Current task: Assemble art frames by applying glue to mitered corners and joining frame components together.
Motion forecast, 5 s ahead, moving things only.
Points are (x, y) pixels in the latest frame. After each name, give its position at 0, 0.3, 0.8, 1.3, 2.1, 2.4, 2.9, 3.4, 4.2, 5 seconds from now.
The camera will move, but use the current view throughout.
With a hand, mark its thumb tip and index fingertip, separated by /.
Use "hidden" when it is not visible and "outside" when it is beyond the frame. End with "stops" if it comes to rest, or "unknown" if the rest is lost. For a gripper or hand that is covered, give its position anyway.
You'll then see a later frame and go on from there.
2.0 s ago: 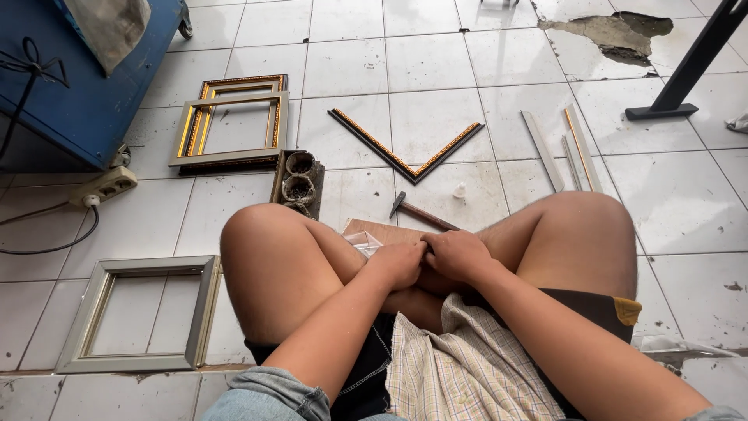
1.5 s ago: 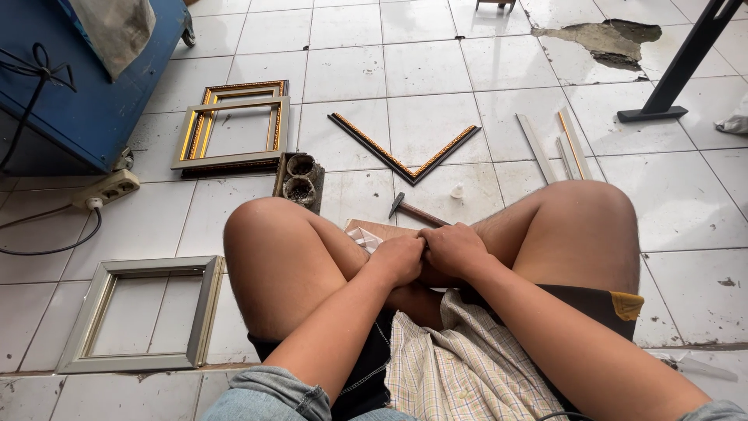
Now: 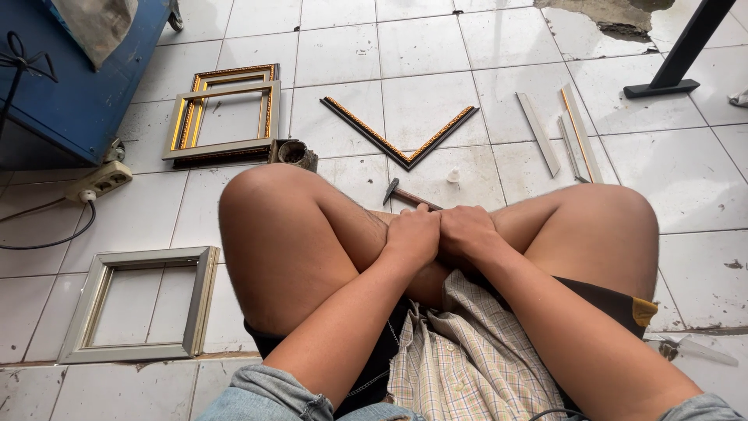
left hand: (429, 229)/(430, 224) (424, 239)/(423, 242) (417, 256)/(416, 258) (418, 247)/(425, 240) (415, 207)/(418, 193) (416, 206)/(414, 181) (412, 203)/(409, 188) (415, 189)/(415, 162) (414, 190)/(420, 175) (379, 159)/(369, 144)
right hand: (435, 227)/(442, 231) (430, 240)/(446, 247) (424, 250)/(437, 253) (426, 232)/(432, 244) (420, 194)/(417, 192) (421, 192)/(423, 183) (420, 198)/(416, 191) (425, 187)/(422, 185) (422, 188)/(420, 184) (572, 115)/(577, 110)

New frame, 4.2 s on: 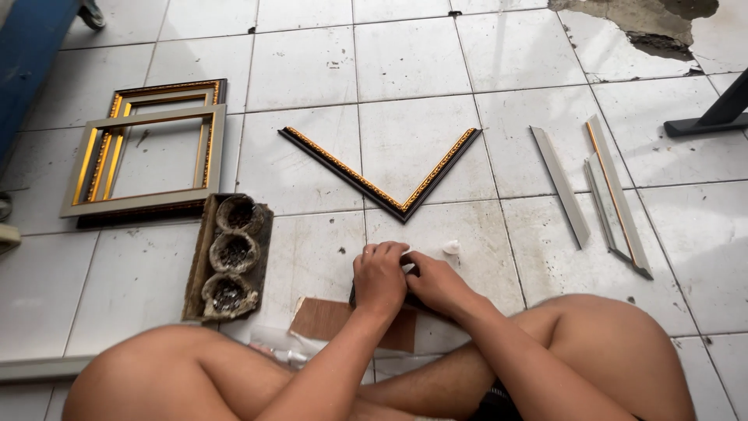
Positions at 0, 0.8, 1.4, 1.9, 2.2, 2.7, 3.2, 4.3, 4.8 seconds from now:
long black and gold molding strip: (618, 195) (618, 195) (620, 175) (624, 173) (613, 175) (374, 248) (335, 221) (345, 195) (345, 195)
left hand: (397, 268)/(405, 247) (343, 252)/(331, 223) (377, 271)/(371, 246) (373, 272)/(366, 255) (383, 261)/(385, 245) (401, 261)/(403, 266) (348, 233)/(348, 231) (379, 237)/(382, 244) (330, 209)/(353, 252)
right hand: (408, 273)/(405, 261) (618, 184)/(623, 174) (625, 221)/(631, 200) (631, 213)/(639, 205) (600, 175)/(606, 178) (391, 278)/(385, 292) (408, 293)/(409, 264) (399, 248)/(413, 272) (440, 211)/(446, 233)

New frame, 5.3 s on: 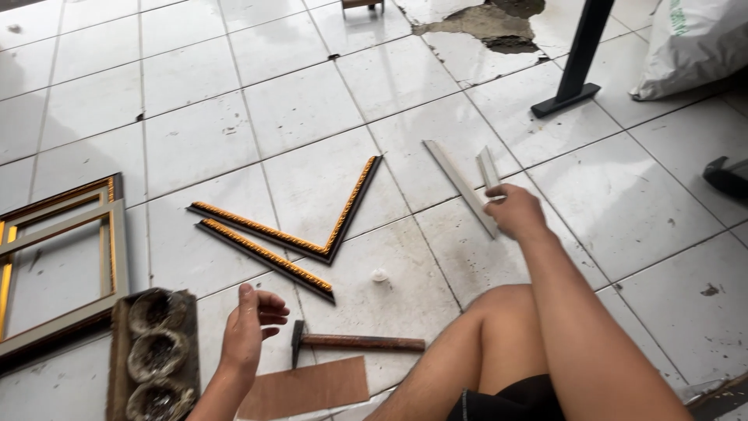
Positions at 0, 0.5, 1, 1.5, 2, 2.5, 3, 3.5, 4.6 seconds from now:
shorter black and gold molding strip: (460, 188) (451, 191) (393, 206) (220, 304) (262, 261) (218, 264) (264, 266) (259, 262) (357, 236)
left hand: (242, 284)/(281, 306) (243, 276)/(282, 301) (270, 294)/(293, 307) (230, 318)/(242, 310) (260, 296)/(270, 277) (219, 289)/(226, 275) (266, 299)/(270, 284) (257, 292)/(266, 281) (279, 304)/(289, 301)
right hand: (485, 206)/(484, 195) (468, 217)/(468, 209) (384, 227)/(383, 237) (279, 369)/(261, 357) (282, 344)/(309, 334) (287, 352)/(312, 353) (289, 355)/(311, 356) (283, 362)/(290, 353) (328, 309)/(339, 301)

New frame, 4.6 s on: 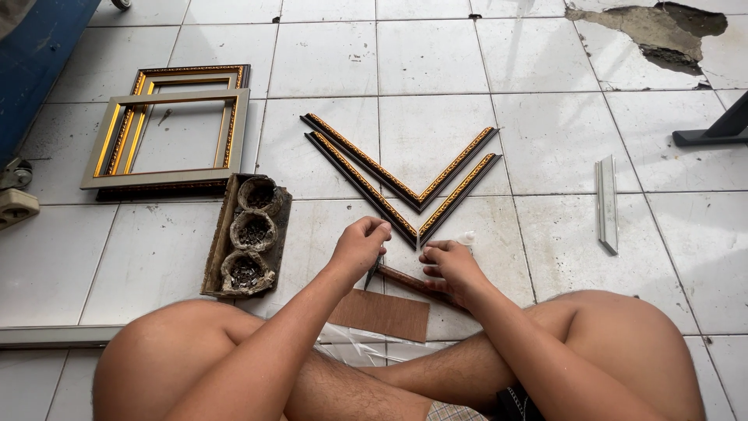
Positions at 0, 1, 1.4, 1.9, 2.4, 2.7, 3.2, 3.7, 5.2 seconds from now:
small white glue bottle: (466, 240) (471, 230) (496, 209) stops
left hand: (386, 229)/(390, 231) (396, 242)/(397, 230) (406, 242)/(412, 221) (408, 236)/(414, 222) (410, 233)/(416, 220) (410, 233)/(415, 220) (411, 233)/(418, 220) (411, 230)/(420, 219) (416, 229)/(433, 219)
right hand: (422, 251)/(426, 250) (470, 236)/(473, 221) (492, 219)/(495, 208) (460, 229)/(463, 246) (438, 221)/(433, 239) (438, 218)/(434, 237) (435, 221)/(434, 241) (434, 221)/(433, 240) (435, 236)/(438, 245)

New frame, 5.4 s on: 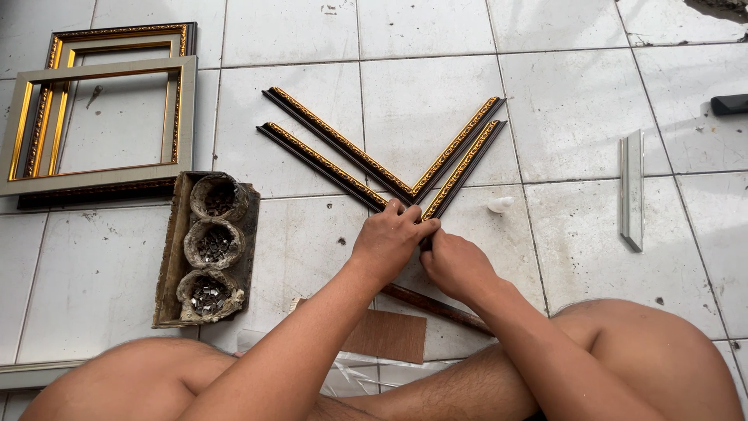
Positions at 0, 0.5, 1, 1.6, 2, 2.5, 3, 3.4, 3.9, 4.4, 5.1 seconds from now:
small white glue bottle: (499, 206) (499, 206) (499, 206) (475, 232) (442, 257) (444, 254) (436, 266) stops
left hand: (413, 230)/(437, 225) (413, 232)/(425, 238) stops
right hand: (434, 253)/(436, 255) (466, 264)/(462, 264) (541, 232)/(546, 215) (465, 239)/(461, 231) (430, 276)/(446, 278) (436, 273)/(447, 264) (431, 283)/(449, 278) (427, 281)/(447, 279) stops

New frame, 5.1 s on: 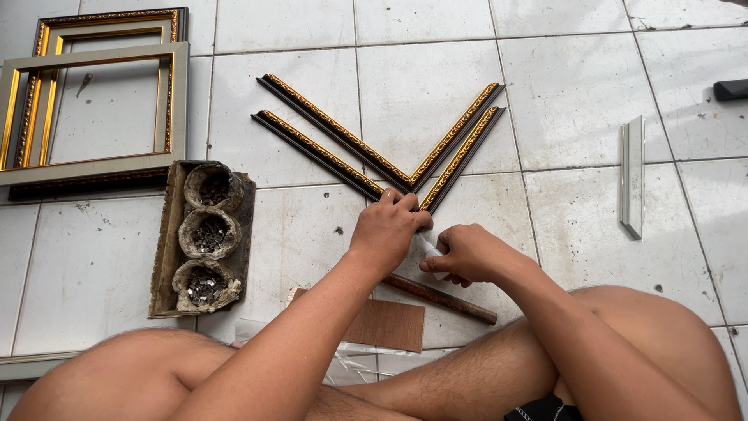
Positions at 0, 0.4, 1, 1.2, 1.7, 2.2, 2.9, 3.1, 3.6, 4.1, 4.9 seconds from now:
small white glue bottle: (430, 251) (461, 245) (497, 195) stops
left hand: (409, 225)/(422, 229) (409, 223)/(422, 228) (405, 223)/(424, 227) (406, 223)/(425, 225) (417, 237)/(423, 204) (420, 238)/(416, 201) (397, 222)/(412, 205) (399, 221)/(414, 207) (398, 226)/(413, 205) (398, 223)/(414, 208) (399, 227)/(414, 215)
right hand: (423, 265)/(442, 267) (452, 257)/(468, 253) (491, 210)/(492, 187) (513, 219)/(518, 200) (454, 261)/(470, 257) (449, 254)/(461, 251) (450, 249)/(458, 246) (449, 247)/(458, 245) (447, 241)/(455, 242) (446, 226)/(452, 237) (441, 221)/(448, 236)

